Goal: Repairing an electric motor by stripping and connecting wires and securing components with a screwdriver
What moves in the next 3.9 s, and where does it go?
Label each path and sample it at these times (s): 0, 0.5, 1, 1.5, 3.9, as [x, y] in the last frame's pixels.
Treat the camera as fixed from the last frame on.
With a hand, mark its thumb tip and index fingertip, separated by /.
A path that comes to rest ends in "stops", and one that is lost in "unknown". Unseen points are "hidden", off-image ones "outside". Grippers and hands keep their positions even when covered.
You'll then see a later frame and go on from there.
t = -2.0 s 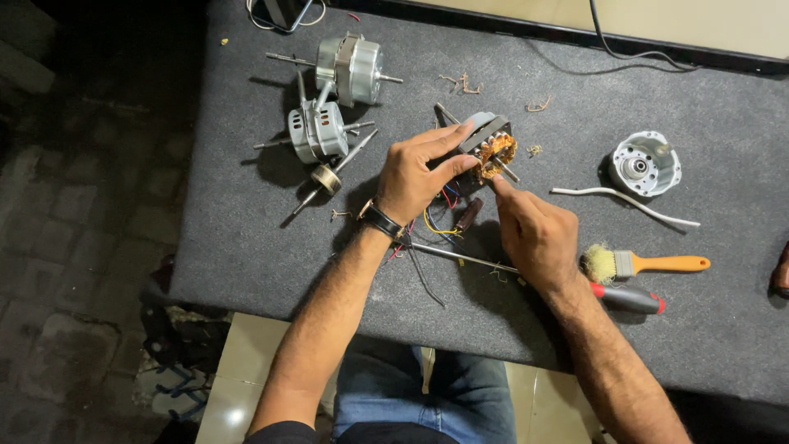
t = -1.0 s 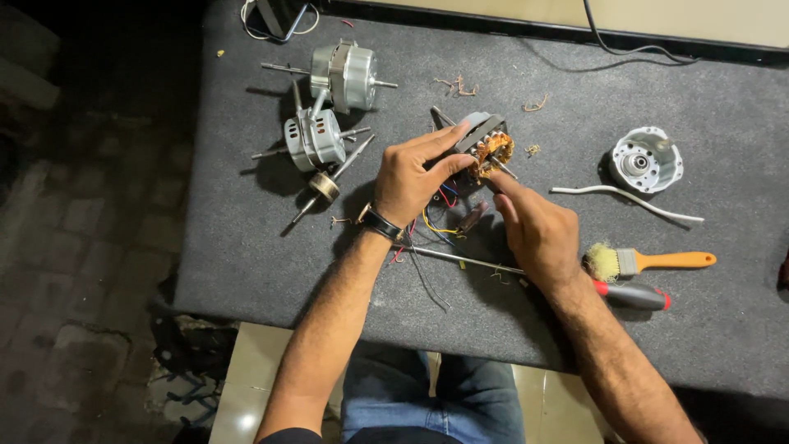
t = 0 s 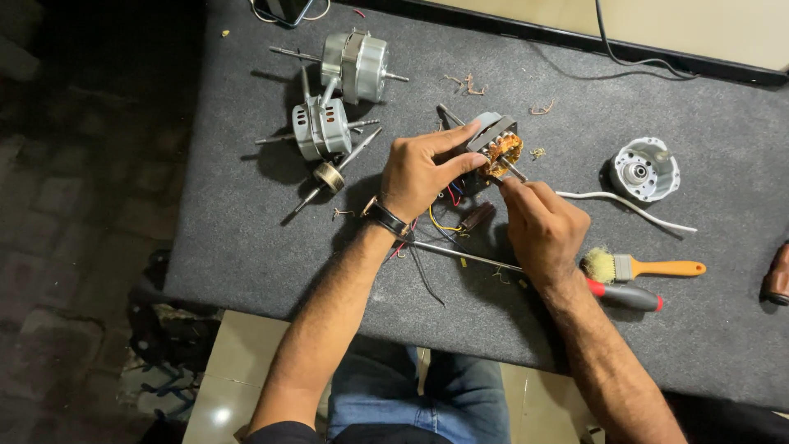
colored wire bundle with capacitor: [449, 212] [449, 212] [449, 212] [457, 214] [467, 204]
small flat metal blade: hidden hidden [496, 198] [502, 196] [521, 206]
left hand: [483, 158]/[479, 124] [479, 163]/[475, 129] [478, 160]/[480, 135] [481, 167]/[479, 165] [490, 156]/[480, 155]
right hand: [509, 184]/[503, 187] [501, 183]/[493, 185] [510, 207]/[513, 202] [504, 195]/[512, 189] [651, 62]/[594, 119]

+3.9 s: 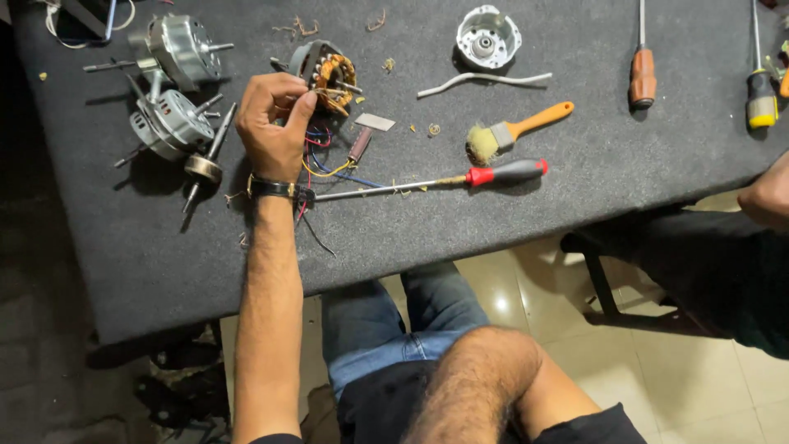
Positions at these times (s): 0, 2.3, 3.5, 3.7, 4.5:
left hand: [313, 88]/[305, 91] [283, 97]/[300, 102] [285, 95]/[300, 105] [299, 102]/[308, 109] [311, 112]/[318, 108]
right hand: outside/[346, 6] [155, 394]/[198, 386] [332, 140]/[335, 137] [330, 137]/[343, 124] [344, 110]/[331, 132]

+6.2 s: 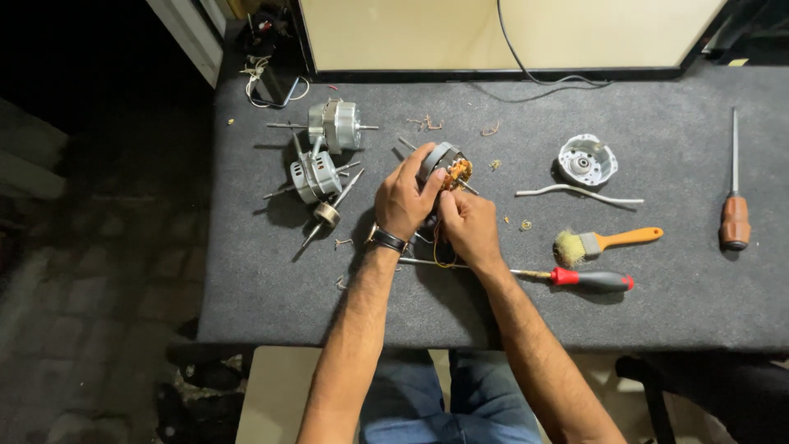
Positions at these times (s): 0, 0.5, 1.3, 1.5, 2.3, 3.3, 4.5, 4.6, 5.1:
colored wire bundle with capacitor: [436, 232] [429, 242] [441, 174] [438, 175] [434, 179] [431, 186] [412, 188] stops
long screwdriver with red and gray handle: [518, 271] [513, 287] [509, 278] stops
left hand: [441, 171]/[433, 144] [428, 156]/[416, 141] [451, 156]/[462, 145] [452, 152]/[459, 140] [430, 155]/[438, 153] [430, 157]/[437, 159] [403, 144]/[412, 147] stops
right hand: [445, 195]/[447, 217] [445, 211]/[443, 237] [463, 150]/[471, 137] [480, 149]/[484, 142] [456, 165]/[458, 158] [449, 174]/[455, 170] [460, 177]/[458, 159] [460, 178]/[459, 157] [467, 169]/[459, 156]

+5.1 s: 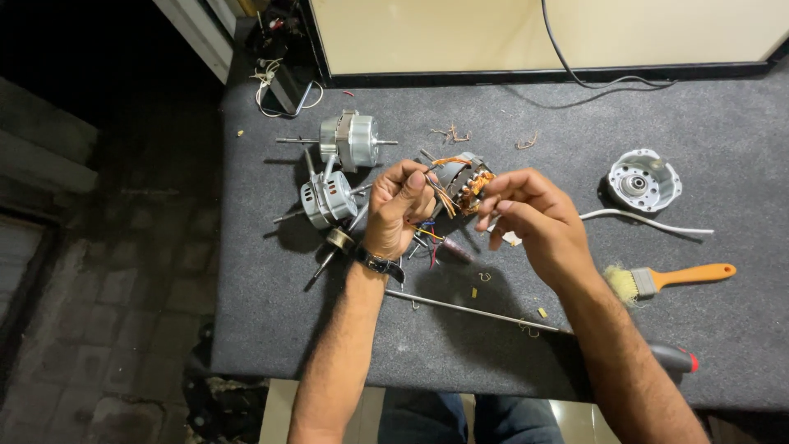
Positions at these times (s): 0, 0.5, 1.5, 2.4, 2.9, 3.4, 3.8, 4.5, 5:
colored wire bundle with capacitor: [434, 222] [444, 225] [440, 226] [438, 228] [440, 226] [441, 227] [437, 229] [442, 234] [414, 212]
small orange insulation sleeves: hidden hidden hidden hidden [555, 204] [580, 202] [562, 201] hidden hidden
left hand: [423, 175]/[434, 176] [445, 187]/[452, 190] [438, 180]/[444, 183] [441, 184]/[448, 184] [441, 183]/[448, 184] [444, 184]/[452, 185] [438, 180]/[447, 181] [456, 184]/[462, 184] [413, 160]/[425, 170]
right hand: [496, 205]/[487, 188] [475, 215]/[474, 224] [527, 212]/[533, 202] [513, 245]/[529, 240] [563, 209]/[552, 203] [589, 192]/[578, 188] [581, 193]/[561, 198] [471, 214]/[476, 220] [477, 245]/[484, 254]

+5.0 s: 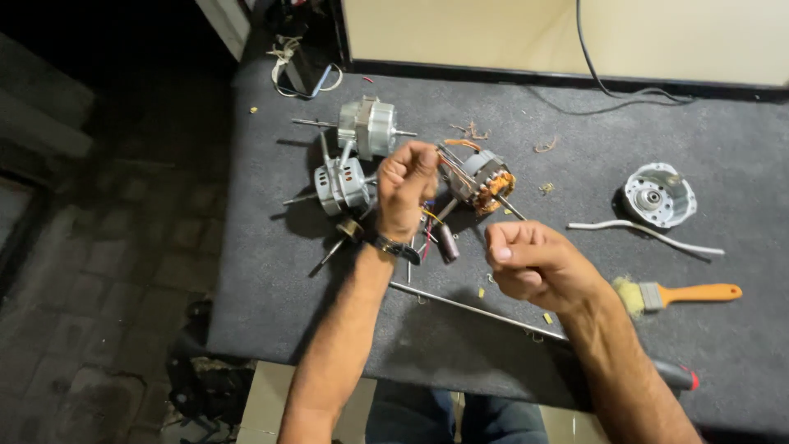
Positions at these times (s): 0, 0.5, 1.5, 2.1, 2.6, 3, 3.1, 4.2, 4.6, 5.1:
colored wire bundle with capacitor: [434, 206] [447, 225] [453, 228] [454, 225] [460, 230] stops
left hand: [438, 153]/[449, 165] [467, 175]/[473, 180] [464, 170]/[467, 183] [462, 178]/[467, 189] [481, 189]/[483, 198] [485, 189]/[487, 200] [484, 188]/[486, 200] [480, 190]/[484, 197] [478, 189]/[483, 192] [485, 200]/[496, 187]
right hand: [496, 245]/[501, 255] [492, 215]/[480, 214] [552, 193]/[535, 205] [560, 183]/[539, 194] [512, 199]/[515, 198] [524, 198]/[520, 215] [526, 197]/[523, 219] [534, 194]/[523, 210] [539, 199]/[527, 196] [532, 198]/[529, 192]

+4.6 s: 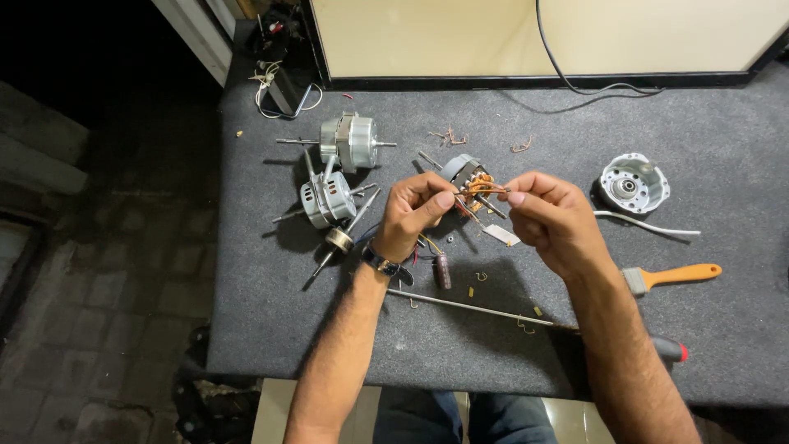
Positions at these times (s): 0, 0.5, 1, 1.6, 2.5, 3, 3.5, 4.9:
small orange insulation sleeves: [487, 190] [491, 196] [487, 198] [485, 200] [481, 201] [480, 196] [481, 206] hidden
left hand: [453, 192]/[460, 195] [459, 202]/[469, 189] [467, 196]/[471, 201] [473, 202]/[482, 192] [465, 199]/[469, 203] [462, 195]/[465, 202] [472, 212]/[468, 213] [422, 173]/[433, 183]
right hand: [512, 197]/[502, 195] [506, 197]/[504, 191] [501, 200]/[500, 197] [499, 199]/[499, 196] [498, 202]/[496, 197] [501, 198]/[494, 192] [494, 207]/[494, 201] [518, 187]/[504, 203]

